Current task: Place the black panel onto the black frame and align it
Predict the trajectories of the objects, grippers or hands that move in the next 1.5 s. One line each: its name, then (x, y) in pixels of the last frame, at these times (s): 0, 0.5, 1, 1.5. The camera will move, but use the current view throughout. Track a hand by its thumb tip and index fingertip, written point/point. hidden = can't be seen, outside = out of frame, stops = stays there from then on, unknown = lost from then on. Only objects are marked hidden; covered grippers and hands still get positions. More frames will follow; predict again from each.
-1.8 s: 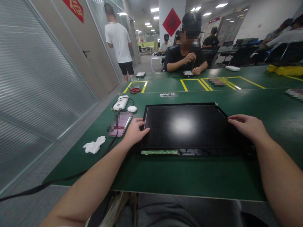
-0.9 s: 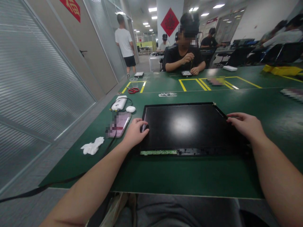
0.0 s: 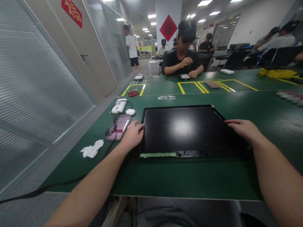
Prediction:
left hand: (142, 130)/(144, 126) (141, 130)/(145, 126) (141, 131)/(147, 125) (144, 128)/(141, 120)

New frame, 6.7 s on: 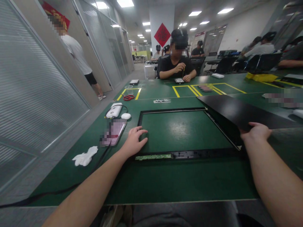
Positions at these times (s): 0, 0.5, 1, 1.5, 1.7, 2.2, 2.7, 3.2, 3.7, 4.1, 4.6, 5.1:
black flat panel: hidden (246, 113) (239, 109) (200, 106) (191, 115) (176, 120) (175, 122) (176, 125) (179, 125) (180, 125) (180, 126) (181, 127)
left hand: (146, 138)/(147, 133) (146, 139)/(148, 134) (145, 136)/(146, 130) (129, 119)/(136, 116) (130, 120)/(139, 118) (131, 124)/(134, 114) (133, 126)/(135, 117) (134, 128)/(134, 120) (136, 129)/(136, 121) (138, 129)/(137, 122) (140, 130)/(139, 123) (141, 132)/(139, 125)

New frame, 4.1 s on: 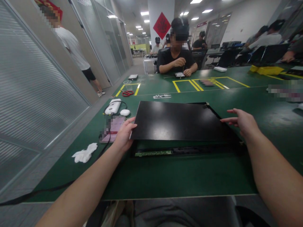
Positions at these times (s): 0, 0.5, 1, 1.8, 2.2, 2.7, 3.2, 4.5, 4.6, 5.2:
left hand: (137, 126)/(136, 119) (139, 127)/(138, 119) (140, 129)/(138, 121) (142, 128)/(138, 123) (143, 127)/(140, 119) (144, 127)/(139, 121) (143, 132)/(140, 127) (144, 134)/(142, 130) stops
right hand: (232, 111)/(226, 112) (227, 113)/(223, 114) (225, 120)/(222, 120) (223, 125)/(218, 122) (225, 126)/(218, 122) stops

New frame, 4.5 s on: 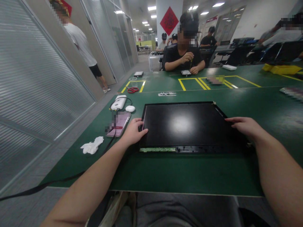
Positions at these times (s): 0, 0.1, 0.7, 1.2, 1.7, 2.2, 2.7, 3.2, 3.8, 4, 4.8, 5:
left hand: (148, 130)/(146, 126) (147, 130)/(146, 126) (148, 130)/(146, 126) (147, 130)/(145, 125) (147, 130)/(145, 125) (147, 130)/(145, 125) (148, 130)/(146, 124) (147, 130)/(143, 120) (144, 128)/(143, 125) (142, 127)/(144, 125) (144, 120)/(143, 115) (142, 119)/(141, 115)

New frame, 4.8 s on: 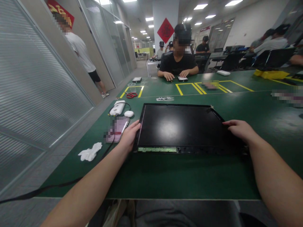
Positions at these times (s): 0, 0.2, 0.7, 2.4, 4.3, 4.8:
black flat panel: (186, 126) (186, 126) (185, 126) (189, 118) (251, 111) (251, 112)
left hand: (142, 125)/(142, 120) (141, 125)/(140, 120) (147, 126)/(140, 119) (140, 125)/(143, 114) (151, 138)/(154, 132) (151, 139)/(153, 133)
right hand: (229, 131)/(222, 125) (230, 131)/(222, 125) (229, 130)/(222, 125) (235, 115)/(228, 112) (256, 119)/(270, 118) (252, 124)/(258, 121)

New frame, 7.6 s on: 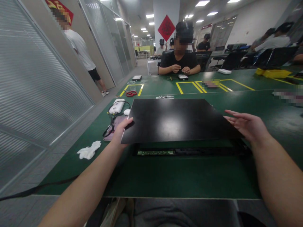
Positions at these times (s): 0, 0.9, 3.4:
black flat panel: (178, 120) (182, 124) (184, 123)
left hand: (134, 119)/(135, 116) (141, 119)/(139, 117) (144, 125)/(145, 119)
right hand: (233, 118)/(225, 111) (232, 114)/(227, 112) (228, 116)/(227, 118)

